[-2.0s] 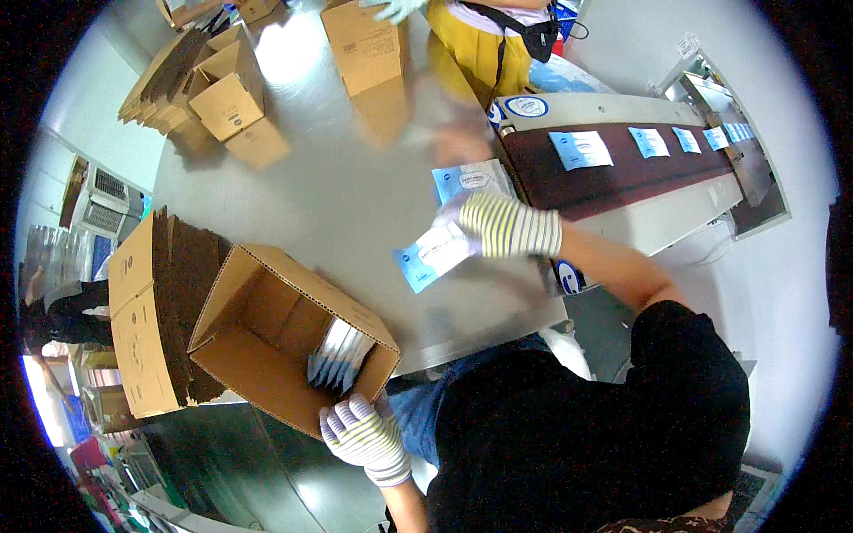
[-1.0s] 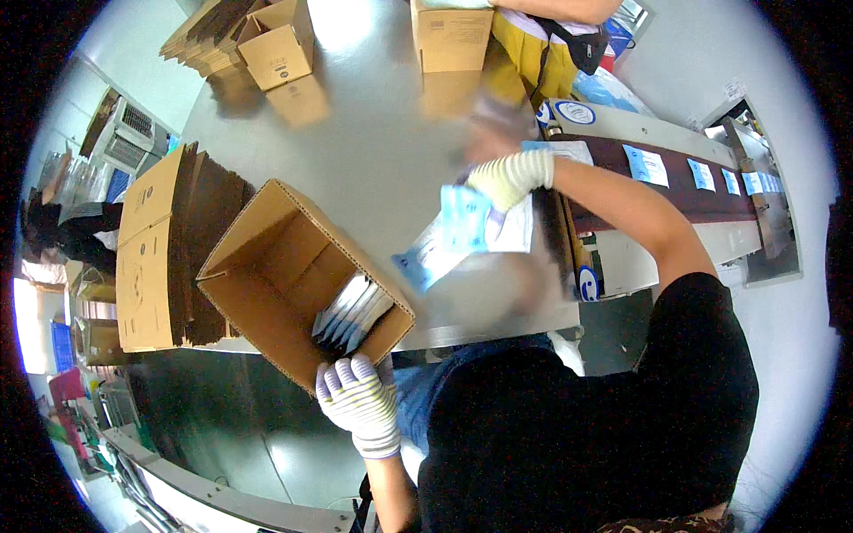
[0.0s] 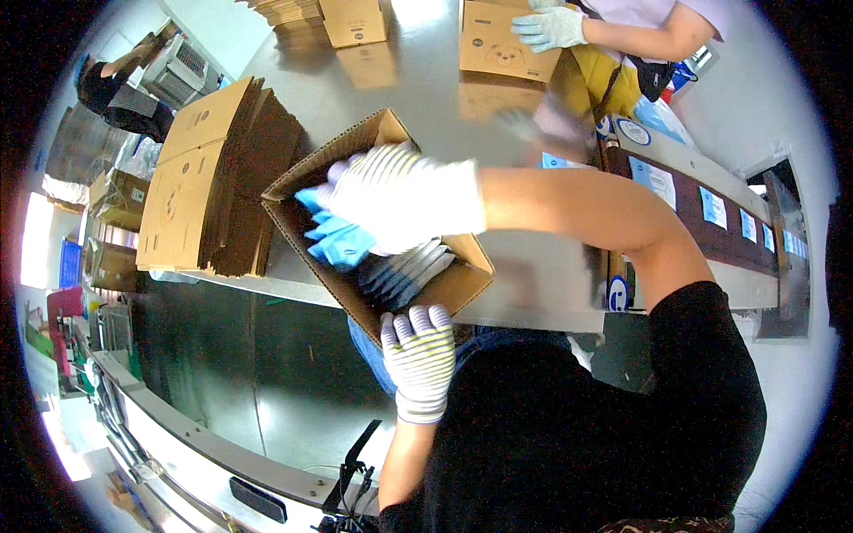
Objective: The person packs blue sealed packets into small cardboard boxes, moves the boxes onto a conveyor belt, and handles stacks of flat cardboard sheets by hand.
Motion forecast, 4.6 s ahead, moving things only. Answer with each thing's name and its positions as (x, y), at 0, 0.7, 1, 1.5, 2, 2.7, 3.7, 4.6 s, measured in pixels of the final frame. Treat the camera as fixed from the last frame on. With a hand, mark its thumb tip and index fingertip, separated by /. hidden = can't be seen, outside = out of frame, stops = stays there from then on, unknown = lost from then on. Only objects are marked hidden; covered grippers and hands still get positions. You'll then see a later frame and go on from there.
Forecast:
small brown cardboard box: (376, 227) (402, 220) (409, 216) (395, 220) (352, 230) (318, 235) (363, 10) outside
small brown cardboard box: (193, 176) (193, 176) (193, 176) (193, 176) (193, 176) (193, 176) (193, 176) (198, 222)
bunch of blue and white packets: (346, 229) (391, 227) (386, 229) (383, 229) hidden hidden hidden hidden
bunch of blue and white packets: (566, 163) (566, 163) (572, 175) (566, 181) (525, 221) (328, 213) (368, 12) hidden
left hand: (443, 317)/(432, 319) (429, 318)/(416, 316) (427, 320)/(411, 317) (427, 320)/(408, 319) (428, 322)/(421, 318) (410, 299)/(403, 288) (305, 266)/(290, 243) (245, 273)/(234, 265)
right hand: (385, 242)/(332, 194) (491, 289)/(483, 260) (555, 199)/(552, 181) (591, 163)/(577, 145) (536, 238)/(538, 209) (337, 197)/(316, 175) (324, 101)/(312, 75) (383, 234)/(382, 205)

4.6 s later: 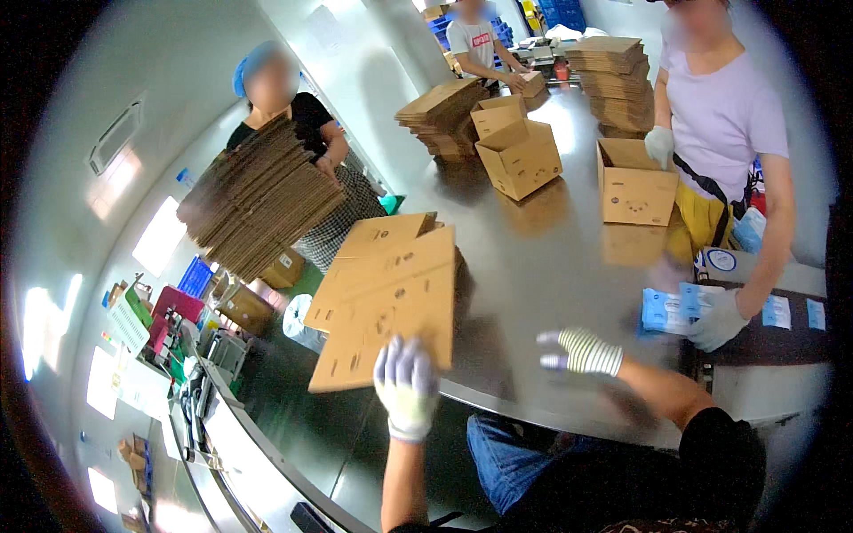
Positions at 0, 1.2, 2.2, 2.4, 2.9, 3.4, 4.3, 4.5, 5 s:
small brown cardboard box: (393, 313) (522, 341) (503, 351) (503, 358) (497, 328) (498, 336) (480, 323) stops
bunch of blue and white packets: hidden (676, 304) (676, 304) (676, 304) (676, 304) (676, 304) (637, 320) (601, 353) (477, 333)
left hand: (424, 367)/(419, 357) (460, 360)/(464, 339) (475, 333)/(476, 321) (497, 359)/(494, 346) (475, 384)/(470, 366) (454, 398)/(438, 366) (485, 377)/(473, 369) (475, 380)/(472, 371) (501, 389)/(501, 387)
right hand: (542, 361)/(544, 335) (560, 318)/(551, 278) (501, 319)/(493, 303) (503, 326)/(501, 309) (510, 338)/(534, 305) (508, 377)/(516, 346) (643, 339)/(650, 315) (607, 367)/(611, 337) (489, 362)/(489, 325)

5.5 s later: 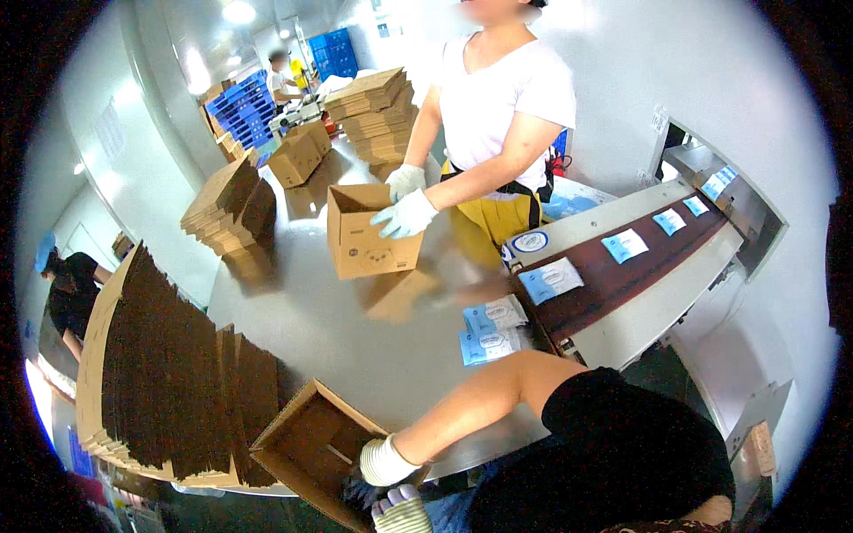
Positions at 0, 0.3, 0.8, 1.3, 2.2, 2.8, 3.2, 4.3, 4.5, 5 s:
small brown cardboard box: (331, 453) (329, 453) (422, 425) (549, 396) (564, 402) (602, 402) (605, 368) (625, 345) (594, 384) (469, 519)
bunch of blue and white packets: (363, 488) (364, 490) (387, 471) (427, 475) (459, 479) (467, 481) (462, 478) (460, 477) (457, 477) hidden
bunch of blue and white packets: (493, 326) (493, 326) (493, 326) (534, 326) (484, 371) (400, 462) (394, 469) (390, 470) (387, 469) hidden
bunch of blue and white packets: hidden hidden hidden hidden (605, 270) (605, 270) (605, 270) (579, 288) (581, 342) (538, 447)
left hand: (408, 498)/(407, 498) (411, 495)/(407, 492) (418, 481)/(413, 484) (449, 493)/(449, 499) (507, 490)/(504, 493) (507, 494)/(502, 498) (497, 497)/(487, 500) (487, 498)/(481, 499) (492, 497)/(482, 499) (498, 494)/(490, 495)
right hand: (394, 480)/(393, 475) (382, 480)/(381, 474) (447, 490)/(421, 463) (508, 322)/(496, 307) (546, 380)/(492, 330) (493, 423)/(472, 394) (565, 391)/(548, 356) (567, 303)/(557, 287) (585, 361)/(560, 336) (513, 455)/(442, 415)

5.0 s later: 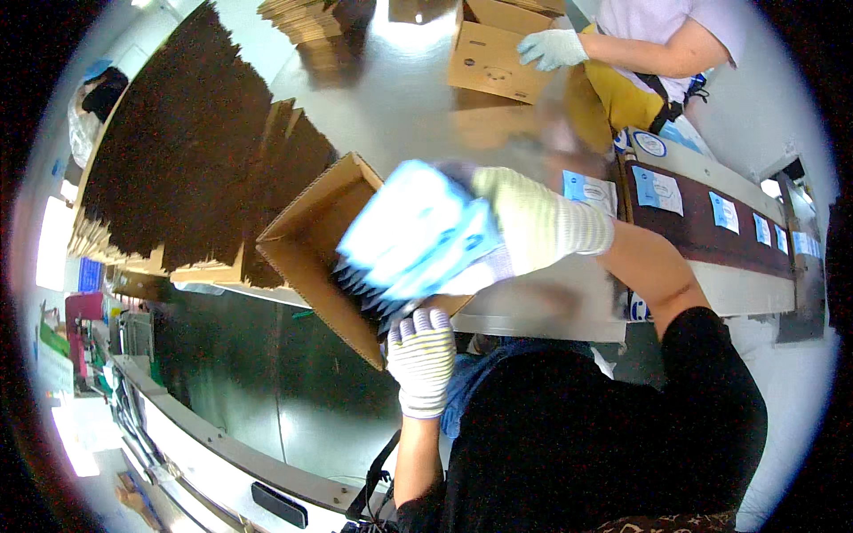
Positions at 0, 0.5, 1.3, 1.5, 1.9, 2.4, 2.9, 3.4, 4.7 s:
small brown cardboard box: (353, 260) (366, 224) outside stops
small brown cardboard box: hidden (114, 118) (114, 118) (114, 118) (112, 120) (247, 200) (447, 265) (444, 305) (439, 229)
bunch of blue and white packets: (424, 237) (362, 219) hidden hidden hidden hidden hidden hidden hidden
left hand: (438, 320)/(432, 316) (412, 315)/(407, 304) (269, 344)/(255, 325) (201, 302)/(179, 283) (116, 173)/(93, 167) (417, 340)/(413, 335) (350, 388)/(327, 376) (291, 358)/(256, 351) (404, 213)/(401, 204)
right hand: (454, 281)/(417, 219) (409, 323)/(405, 276) (410, 195)/(407, 162) (438, 210)/(438, 181) (447, 222)/(446, 195) (457, 219)/(457, 199) (579, 144)/(550, 143) (639, 264)/(573, 233) (438, 204)/(445, 197)

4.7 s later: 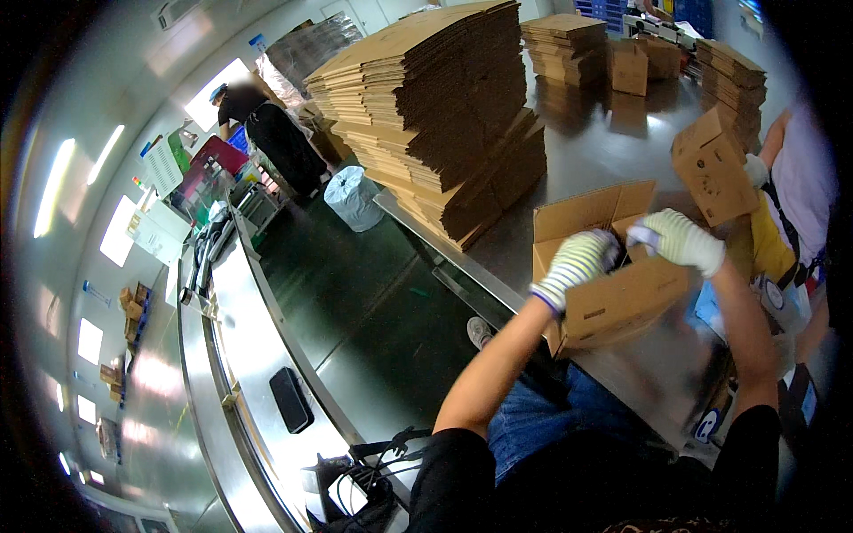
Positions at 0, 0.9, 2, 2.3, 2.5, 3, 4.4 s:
small brown cardboard box: (613, 273) (613, 238) (590, 262) (598, 260) (601, 258) (586, 246) (578, 269)
bunch of blue and white packets: hidden hidden (704, 292) (704, 292) (704, 292) (704, 292) (686, 345)
left hand: (601, 243)/(600, 237) (570, 269)/(572, 267) (553, 308)/(557, 280) (566, 305)/(571, 276) (564, 310)/(566, 279) (573, 313)/(565, 291) (568, 334)/(549, 325)
right hand: (629, 249)/(631, 250) (683, 180)/(687, 155) (644, 293)/(648, 279) (596, 420)/(596, 418) (507, 389)/(499, 379) (563, 398)/(559, 382) (678, 353)/(675, 334)

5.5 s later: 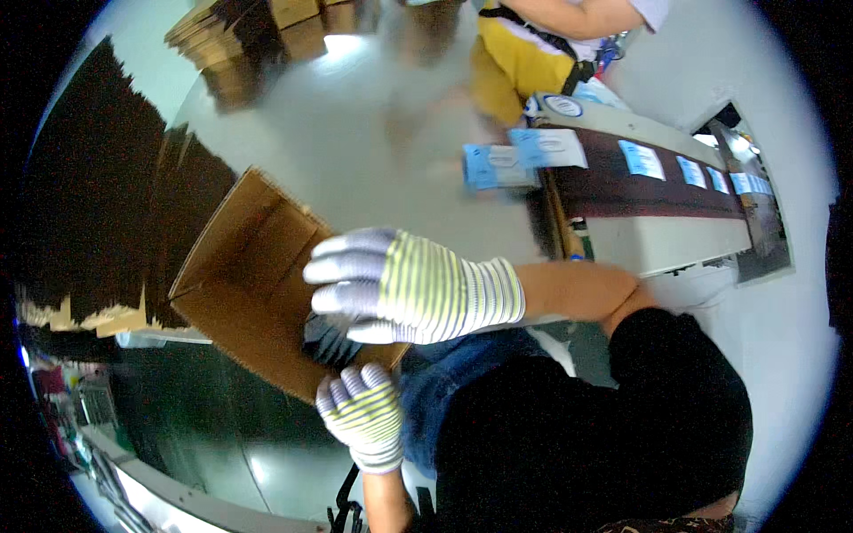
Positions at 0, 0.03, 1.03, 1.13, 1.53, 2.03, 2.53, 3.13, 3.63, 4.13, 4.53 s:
small brown cardboard box: (277, 290) (282, 286) (294, 279) (294, 278) (293, 271) (298, 268) (304, 272) stops
bunch of blue and white packets: (333, 336) (339, 323) (350, 294) (351, 294) (351, 290) (325, 295) (308, 337) (355, 300) (364, 295) (363, 290) (359, 290)
bunch of blue and white packets: (498, 167) (498, 167) (498, 167) (498, 167) (510, 158) (442, 196) (303, 285) (314, 272) stops
left hand: (386, 357)/(371, 376) (384, 358)/(368, 375) (373, 349)/(351, 369) (374, 349)/(350, 368) (371, 346)/(347, 365) (384, 351)/(361, 363) (394, 365)/(389, 367) (388, 350)/(368, 360) (378, 356)/(356, 357) (381, 352)/(353, 355) (378, 355)/(364, 361)
right hand: (361, 338)/(329, 305) (368, 322)/(341, 284) (515, 133)/(512, 123) (519, 131)/(515, 120) (515, 161)/(498, 148) (478, 240)/(453, 211) (322, 295)/(298, 276) (449, 232)/(437, 197) (600, 135)/(598, 128) (577, 154)/(569, 126) (515, 180)/(508, 164)

